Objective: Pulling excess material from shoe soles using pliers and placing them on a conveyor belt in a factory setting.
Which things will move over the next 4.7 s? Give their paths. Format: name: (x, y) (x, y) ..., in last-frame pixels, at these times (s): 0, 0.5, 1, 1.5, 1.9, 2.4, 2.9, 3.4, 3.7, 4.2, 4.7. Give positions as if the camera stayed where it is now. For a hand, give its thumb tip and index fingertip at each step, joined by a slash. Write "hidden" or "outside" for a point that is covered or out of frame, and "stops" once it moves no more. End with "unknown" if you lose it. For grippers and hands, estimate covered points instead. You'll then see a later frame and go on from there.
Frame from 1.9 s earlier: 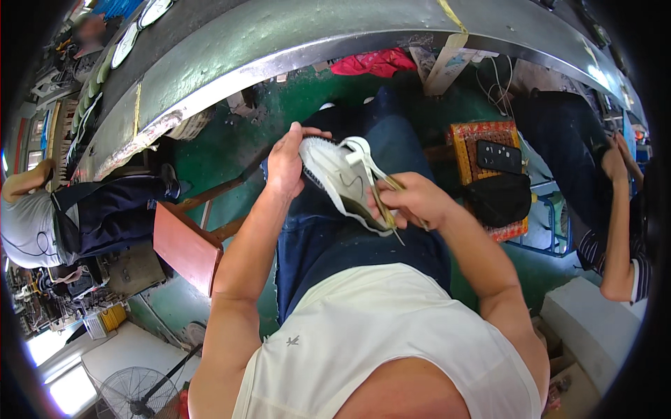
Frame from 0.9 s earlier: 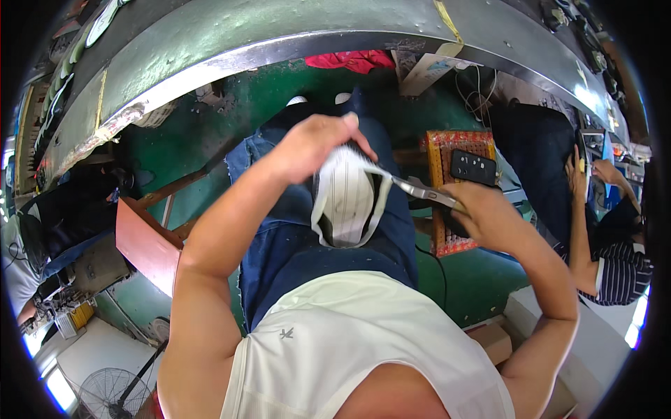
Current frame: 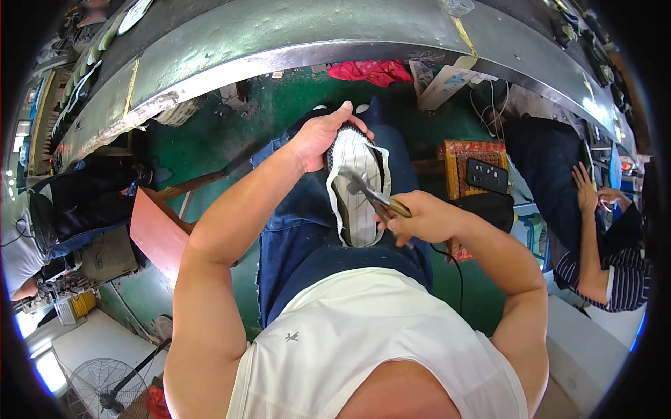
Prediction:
metal lasting pliers: (375, 197) (371, 191) (365, 186) (364, 184) (373, 189) (377, 182) (380, 182) (374, 168) (394, 157) (399, 151) (401, 153)
left hand: (348, 102)/(363, 128) (350, 103)/(365, 130) (346, 101)/(364, 131) (343, 102)/(367, 135) (341, 100)/(368, 134) (335, 95)/(371, 133) (323, 96)/(361, 129) (327, 104)/(365, 133) (322, 98)/(360, 127) (337, 101)/(372, 135) (344, 101)/(375, 137)
right hand: (388, 223)/(380, 217) (397, 207)/(392, 200) (378, 204)/(376, 194) (373, 211)/(373, 204) (375, 212)/(366, 214) (380, 207)/(368, 205) (383, 203)/(369, 198) (376, 186)/(368, 188) (417, 175)/(411, 148) (429, 162)/(424, 136) (422, 167)/(421, 148)

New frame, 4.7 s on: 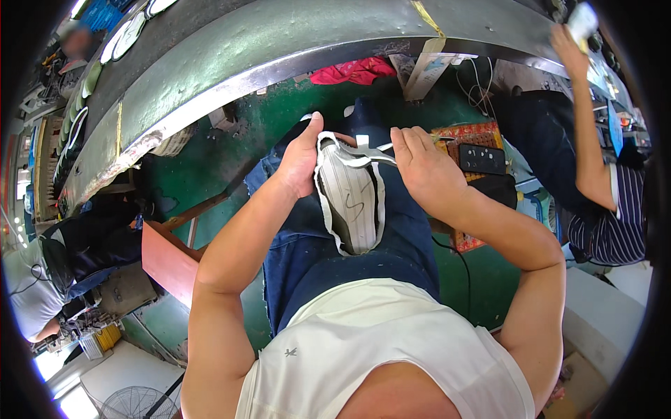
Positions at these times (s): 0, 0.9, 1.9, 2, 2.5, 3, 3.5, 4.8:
metal lasting pliers: (380, 155) (384, 190) (419, 171) (413, 174) (393, 185) (388, 182) (512, 119) hidden
white-soled shoe marked S: (349, 195) (346, 196) (353, 210) (349, 209) (342, 202) (309, 227) (128, 111) outside
left hand: (315, 113)/(352, 143) (311, 115)/(352, 145) (354, 201)/(355, 168) (349, 195)/(347, 165) (345, 183)/(341, 152) (284, 227)/(287, 201) (102, 209)/(104, 176) outside
right hand: (404, 165)/(399, 146) (392, 218)/(394, 217) (445, 195)/(446, 193) (438, 200)/(436, 194) (397, 211)/(393, 211) (400, 206)/(391, 205) (502, 149)/(499, 144) (400, 205)/(398, 200)

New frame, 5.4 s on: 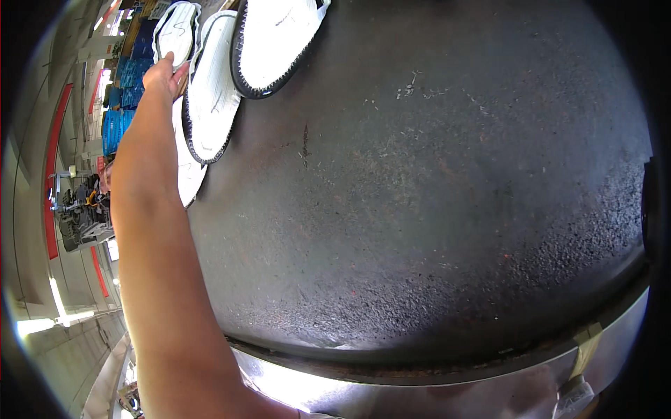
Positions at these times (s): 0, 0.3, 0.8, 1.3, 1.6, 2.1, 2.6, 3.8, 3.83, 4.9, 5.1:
metal lasting pliers: hidden hidden hidden hidden (517, 403) (535, 386) (537, 386) (411, 417) (406, 414) (450, 410) (453, 401)
white-soled shoe marked S: (176, 34) (173, 36) (154, 78) (154, 78) (154, 78) (154, 78) (154, 78) hidden hidden hidden hidden
white-soled black shoe marked 2: (189, 168) (189, 168) (189, 168) (178, 161) (181, 219) outside (303, 407) outside outside outside outside
white-soled black shoe: (159, 151) (159, 151) (159, 151) (162, 148) (165, 192) (244, 415) outside stops
left hand: (173, 54)/(171, 62) (171, 66)/(147, 68) (144, 142)/(145, 140) (186, 173)/(171, 173) (196, 204)/(184, 210) (280, 410)/(258, 398) (295, 364)/(261, 331) outside/(434, 418) outside/(433, 414) outside/(415, 415) outside/(411, 413)
right hand: (471, 379)/(472, 367) (469, 375)/(470, 363) (469, 371)/(469, 358) (473, 379)/(473, 367) (494, 386)/(496, 373) (528, 404)/(529, 395) (523, 415)/(529, 407) outside outside outside outside

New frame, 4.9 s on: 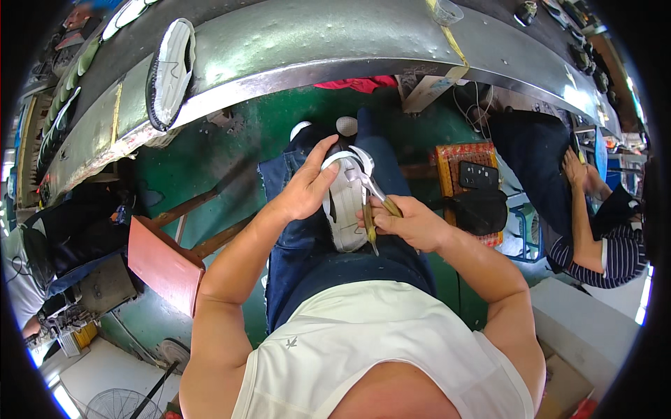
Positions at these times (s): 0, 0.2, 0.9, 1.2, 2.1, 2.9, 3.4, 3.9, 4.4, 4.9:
metal lasting pliers: (369, 189) (367, 183) (382, 252) (382, 252) (382, 252) (382, 252) (382, 252) (407, 248) (388, 225) (370, 227)
white-soled black shoe marked 2: (347, 202) (345, 202) (360, 188) (369, 216) (363, 188) (352, 194) (354, 168) (360, 199) (367, 201) (361, 194)
left hand: (335, 164)/(335, 138) (322, 170)/(328, 141) (354, 209)/(331, 152) (368, 219)/(367, 178) (340, 140)/(369, 158) (367, 233)/(352, 194) (356, 196)/(324, 142) (344, 181)/(340, 176) (345, 236)/(348, 188) (331, 191)/(339, 186)
right hand: (375, 219)/(366, 217) (374, 208)/(376, 202) (397, 189)/(374, 212) (381, 195)/(360, 202) (368, 215)/(374, 148) (366, 222)/(369, 189) (373, 206)/(380, 163) (424, 268)/(416, 244) (407, 240)/(402, 219) (388, 241)/(386, 229)

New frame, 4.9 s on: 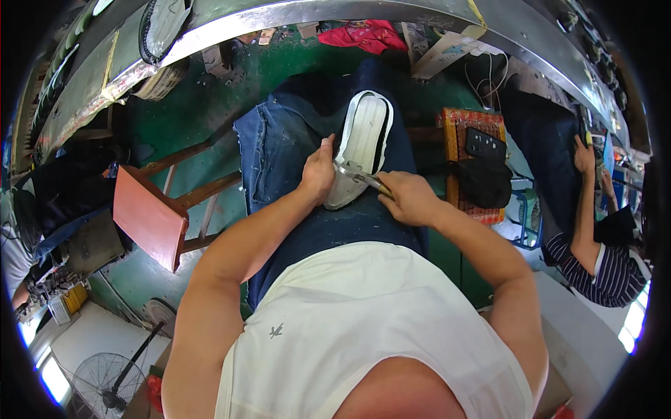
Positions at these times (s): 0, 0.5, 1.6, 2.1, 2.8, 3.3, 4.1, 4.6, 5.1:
metal lasting pliers: (367, 179) (382, 137) (399, 128) (395, 123) (416, 162) (379, 154) (367, 146) (377, 130) (378, 138)
left hand: (327, 140)/(336, 137) (340, 149)/(340, 128) (343, 169)/(330, 142) (343, 179)/(329, 143) (369, 101)/(351, 86) (342, 144)/(334, 153) (339, 118)/(338, 109) (342, 122)/(341, 111) (340, 114)/(342, 109)
right hand: (386, 197)/(384, 183) (400, 157)/(395, 141) (402, 149)/(405, 159) (398, 142)/(399, 153) (416, 181)/(412, 183) (395, 177)/(393, 165) (372, 168)/(380, 169) (385, 155)/(386, 156) (368, 153)/(367, 161)

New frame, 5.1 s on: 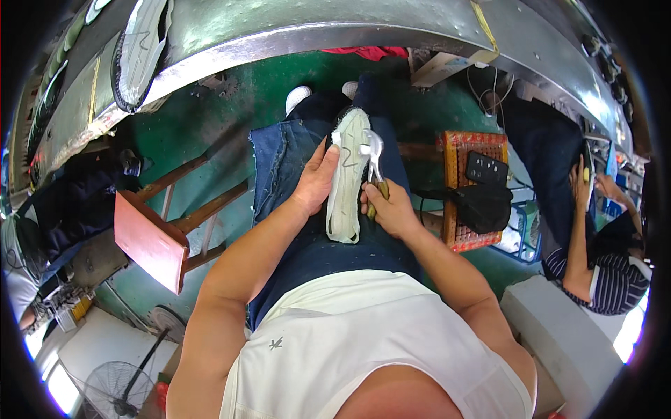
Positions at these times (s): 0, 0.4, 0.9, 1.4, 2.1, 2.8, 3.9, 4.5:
metal lasting pliers: (375, 170) (378, 157) (385, 178) (365, 141) (362, 203) (373, 207) (377, 194) (388, 184)
white-soled black shoe marked 2: (348, 176) (351, 179) (352, 178) (352, 182) (350, 183) (357, 186) (353, 182) outside
left hand: (336, 148)/(338, 136) (342, 151)/(342, 139) (348, 145)/(352, 144) (356, 155)/(353, 151) (355, 156)/(355, 150) (356, 182)/(359, 150) (352, 217)/(328, 170) outside
right hand: (366, 187)/(364, 195) (385, 182)/(388, 187) (392, 191)/(387, 205) (380, 159)/(393, 167) (385, 222)/(383, 207) (386, 214)/(390, 208) (384, 215)/(390, 217) (397, 192)/(386, 205)

